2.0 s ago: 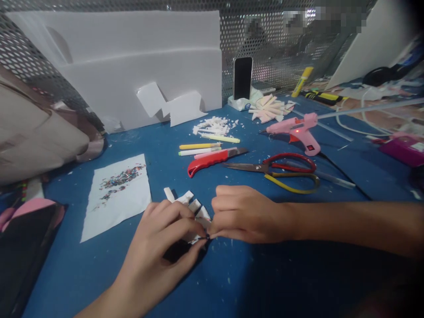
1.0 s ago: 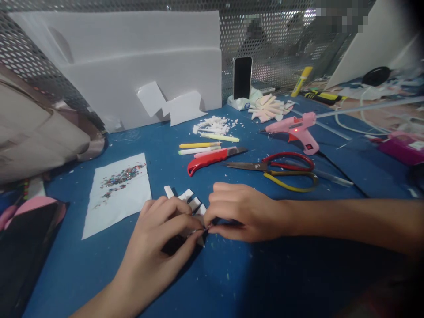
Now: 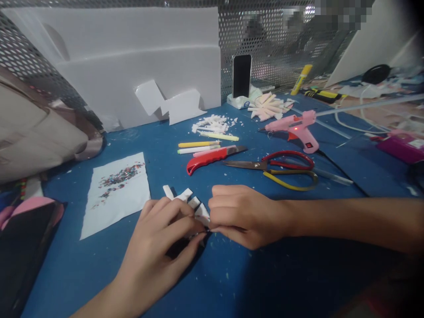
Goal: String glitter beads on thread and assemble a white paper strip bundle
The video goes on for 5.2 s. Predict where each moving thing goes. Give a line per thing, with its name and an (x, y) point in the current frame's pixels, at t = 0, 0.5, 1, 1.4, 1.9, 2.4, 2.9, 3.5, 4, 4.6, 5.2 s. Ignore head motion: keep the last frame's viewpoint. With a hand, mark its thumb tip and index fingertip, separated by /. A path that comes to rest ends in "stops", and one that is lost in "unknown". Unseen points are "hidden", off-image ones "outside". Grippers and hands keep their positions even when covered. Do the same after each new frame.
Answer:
yellow and white fishbone ornament on beaded thread: (190, 207) (190, 205) (190, 204) (190, 205) (190, 206) (189, 219) hidden hidden hidden hidden hidden
left hand: (197, 226)/(201, 236) (196, 226)/(201, 235) (194, 226)/(199, 235) (194, 226)/(199, 236) (196, 227)/(200, 235) (166, 205)/(182, 201) (154, 206)/(184, 182) unknown
right hand: (214, 226)/(223, 234) (209, 224)/(212, 225) (210, 224)/(210, 225) (211, 226)/(214, 228) (213, 227)/(218, 230) (209, 211)/(211, 212) (165, 188)/(171, 190) unknown

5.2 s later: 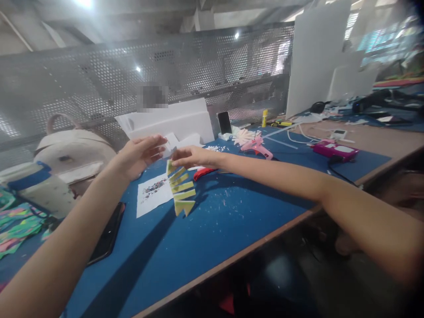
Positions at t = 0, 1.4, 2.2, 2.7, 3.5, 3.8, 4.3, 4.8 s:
yellow and white fishbone ornament on beaded thread: (181, 187) (240, 136) (234, 132) stops
red utility knife: (204, 172) (204, 172) (204, 172) (202, 172) (197, 174) (196, 171) (212, 131) (230, 138)
jagged white foam sheet: (184, 141) (184, 141) (184, 141) (184, 141) (183, 142) (178, 149) (167, 164) (176, 175)
left hand: (160, 135)/(164, 138) (161, 168)/(164, 166) (172, 184)/(176, 182) (174, 159)/(175, 157) (168, 134)/(166, 134) unknown
right hand: (171, 165)/(170, 164) (243, 106)/(245, 110) (210, 156)/(208, 155) (208, 171)/(204, 170) (203, 173)/(199, 172) (202, 170)/(198, 170) (211, 140)/(206, 134) (226, 144)/(220, 141)

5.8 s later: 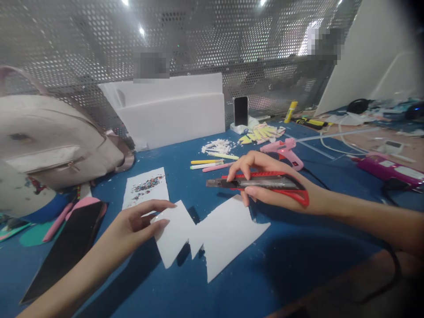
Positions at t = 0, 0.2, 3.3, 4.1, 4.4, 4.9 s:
red utility knife: (262, 184) (261, 183) (281, 220) (266, 267) (257, 268) (250, 263)
jagged white foam sheet: (211, 231) (210, 231) (199, 212) (212, 220) (211, 218) (215, 213)
left hand: (170, 218)/(173, 209) (169, 216)/(170, 202) (171, 243)/(165, 227) (176, 262)/(185, 257) (195, 275)/(207, 261) (218, 288)/(225, 260)
right hand: (251, 194)/(250, 183) (249, 194)/(246, 184) (260, 225)/(253, 222) (266, 268)/(255, 275) (261, 279)/(256, 292) (250, 271)/(242, 278)

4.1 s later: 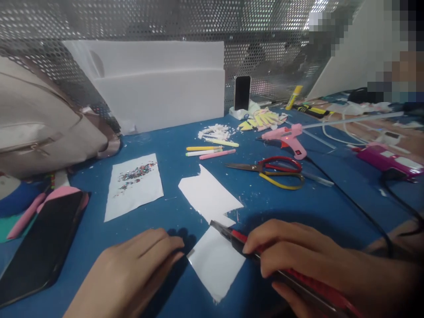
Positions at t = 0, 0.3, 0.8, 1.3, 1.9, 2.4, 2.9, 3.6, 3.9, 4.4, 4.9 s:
red utility knife: (275, 265) (262, 263) (254, 257) (250, 252) (258, 265) (281, 297) outside (332, 255) (317, 263) (299, 263) (304, 253)
jagged white foam sheet: (213, 214) (213, 212) (217, 207) (217, 205) (217, 207) (220, 209) (221, 208) (215, 183) stops
left hand: (172, 259)/(181, 252) (195, 274)/(207, 258) (219, 286)/(226, 254) (217, 285)/(225, 254) (225, 290)/(224, 255) (225, 296)/(227, 256) (231, 306)/(227, 256) (199, 280)/(210, 230) (207, 288)/(208, 242) (201, 278)/(206, 255) (196, 260)/(201, 238)
right hand: (277, 268)/(267, 279) (270, 278)/(264, 292) (258, 271)/(246, 276) (265, 270)/(240, 260) (282, 296)/(253, 285) outside/(276, 311) outside (302, 246)/(284, 248) (286, 252)/(268, 253) (275, 261)/(255, 255) (274, 248)/(259, 248)

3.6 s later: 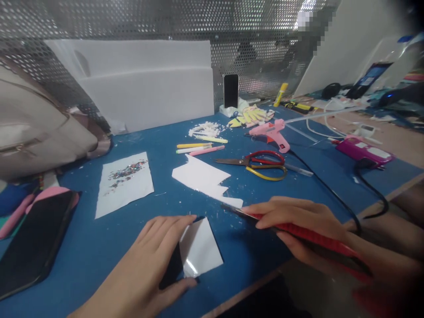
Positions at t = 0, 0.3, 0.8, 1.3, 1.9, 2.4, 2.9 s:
red utility knife: (298, 232) (283, 238) (269, 241) (275, 232) (270, 227) (270, 223) (277, 228)
small white foam square: (201, 248) (199, 246) (206, 246) (205, 244) (206, 242) (200, 235) (186, 238)
left hand: (186, 266)/(195, 220) (193, 272)/(194, 231) (187, 263)/(192, 243) (183, 248)/(188, 227) (187, 248)/(191, 226) (179, 238)/(188, 217) (168, 220)/(176, 213)
right hand: (276, 228)/(259, 230) (260, 233)/(243, 233) (251, 242)/(233, 237) (251, 231)/(237, 231) (249, 228)/(233, 228) (248, 224)/(232, 223) (251, 234)/(237, 232)

